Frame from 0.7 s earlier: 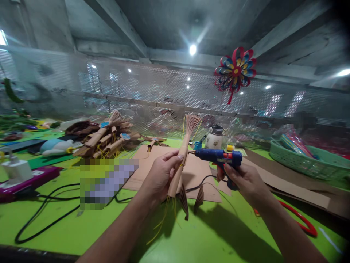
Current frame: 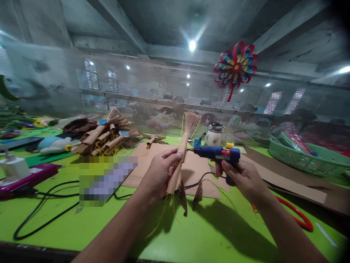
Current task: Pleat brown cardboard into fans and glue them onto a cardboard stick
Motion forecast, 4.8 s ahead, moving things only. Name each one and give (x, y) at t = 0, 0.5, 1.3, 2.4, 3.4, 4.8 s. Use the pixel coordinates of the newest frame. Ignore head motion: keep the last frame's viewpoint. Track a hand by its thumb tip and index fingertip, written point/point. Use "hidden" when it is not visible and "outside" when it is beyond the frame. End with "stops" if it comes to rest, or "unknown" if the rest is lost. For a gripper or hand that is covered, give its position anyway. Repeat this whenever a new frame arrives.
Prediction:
left hand: (185, 156)/(186, 150) (185, 158)/(187, 151) (185, 157)/(187, 152) (185, 156)/(188, 152) (184, 156)/(185, 153) (182, 155)/(184, 157)

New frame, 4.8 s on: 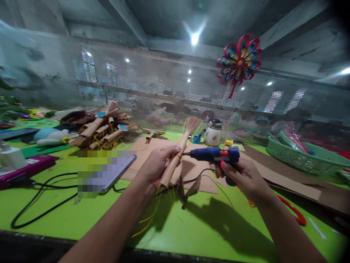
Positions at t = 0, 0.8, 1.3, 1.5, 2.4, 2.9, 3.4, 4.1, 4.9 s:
cardboard stick with pleated fan top and yellow string: (179, 152) (179, 153) (179, 152) (178, 152) (179, 151) (173, 147) (175, 149) (183, 150) (192, 154)
blue hot glue gun: (218, 156) (217, 158) (220, 154) (218, 159) (218, 157) (220, 147) (187, 144) (183, 147) (183, 147)
left hand: (182, 150)/(184, 152) (182, 150)/(183, 153) (182, 150)/(184, 153) (180, 149)/(183, 152) (179, 149)/(182, 151) (176, 146)/(176, 145) (178, 151)/(181, 147) (185, 155)/(190, 148) (193, 161)/(198, 153)
right hand: (222, 166)/(221, 176) (223, 168)/(222, 177) (224, 163)/(223, 172) (223, 169)/(222, 178) (224, 167)/(222, 177) (218, 152)/(216, 157) (189, 150)/(189, 145) (190, 159)/(187, 165) (199, 154)/(187, 155)

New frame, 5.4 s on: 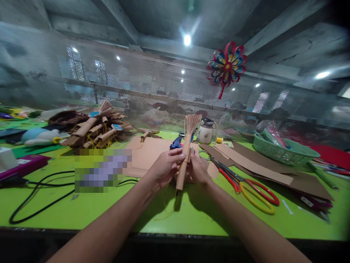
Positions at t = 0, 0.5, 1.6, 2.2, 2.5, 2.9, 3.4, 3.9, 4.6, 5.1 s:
cardboard stick with pleated fan top and yellow string: (186, 151) (187, 152) (188, 154) (187, 154) (188, 154) (185, 152) (179, 150) (178, 150) (175, 149) (172, 145)
left hand: (188, 157)/(191, 149) (190, 158)/(193, 150) (189, 158)/(193, 151) (190, 158)/(193, 150) (191, 158)/(193, 150) (188, 157)/(190, 149) (181, 152)/(183, 146) (181, 153)/(184, 147) (179, 151)/(180, 146) (175, 148)/(176, 142)

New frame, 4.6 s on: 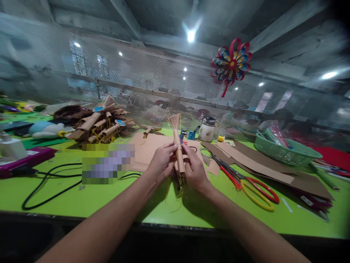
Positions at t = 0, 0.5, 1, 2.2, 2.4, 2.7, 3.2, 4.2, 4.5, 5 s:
cardboard stick with pleated fan top and yellow string: (178, 145) (176, 140) (167, 125) (168, 130) (169, 135) (165, 135) (159, 133) (172, 130) (173, 136) (154, 127)
left hand: (182, 147)/(183, 142) (179, 144)/(179, 138) (175, 135)/(172, 129) (173, 134)/(171, 130) (173, 136)/(172, 134) (168, 135)/(168, 133) (162, 135)/(163, 136) (177, 138)/(176, 139) (177, 139)/(179, 140) (162, 129)/(161, 131)
right hand: (186, 162)/(180, 144) (190, 157)/(184, 143) (171, 161)/(169, 164) (180, 155)/(173, 153) (180, 156)/(174, 154) (175, 162)/(173, 173) (167, 185)/(170, 197) (207, 147)/(201, 153) (195, 147)/(197, 156) (212, 143)/(213, 145)

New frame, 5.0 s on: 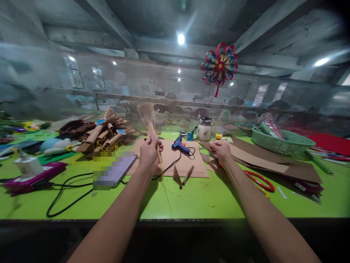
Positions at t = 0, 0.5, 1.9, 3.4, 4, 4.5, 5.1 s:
cardboard stick with pleated fan top and yellow string: (153, 134) (165, 142) (158, 146) (176, 135) (183, 137) (185, 140) (186, 140)
small pleated brown cardboard fan: (177, 177) (177, 177) (177, 177) (191, 137) stops
left hand: (161, 135)/(160, 137) (170, 145)/(170, 143) (162, 145)/(163, 146) (176, 147)/(174, 144) (177, 149)/(179, 149) (183, 151)/(183, 152) (184, 153)/(183, 153)
right hand: (208, 143)/(210, 145) (196, 151)/(197, 156) (193, 152)/(194, 156) (188, 146)/(187, 147) (186, 146)/(186, 147) stops

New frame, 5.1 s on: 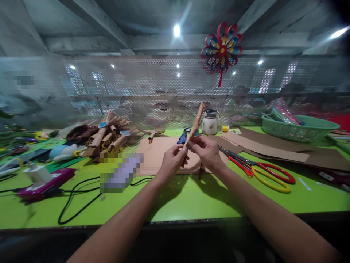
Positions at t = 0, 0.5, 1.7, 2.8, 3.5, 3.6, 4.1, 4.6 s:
cardboard stick with pleated fan top and yellow string: (191, 135) (191, 135) (182, 137) (164, 126) (168, 128) (169, 128) (168, 130) (174, 125)
blue hot glue gun: (183, 137) (183, 137) (183, 137) (183, 137) (180, 139) (182, 137) (199, 120) (193, 131)
small pleated brown cardboard fan: (195, 130) (195, 127) (173, 129) (150, 124) (156, 124) (158, 124) (157, 124) (169, 123)
left hand: (189, 148)/(189, 149) (189, 148)/(188, 150) (179, 146)/(182, 147) (161, 138)/(168, 136) (165, 139)/(172, 139) (166, 139)/(173, 139) (165, 139)/(171, 139) (171, 138)/(174, 141)
right hand: (190, 143)/(190, 143) (187, 144)/(188, 144) (196, 138)/(197, 146) (203, 137)/(203, 141) (186, 145)/(186, 141) (187, 143)/(188, 141) (214, 128)/(205, 128) (204, 141)/(198, 145)

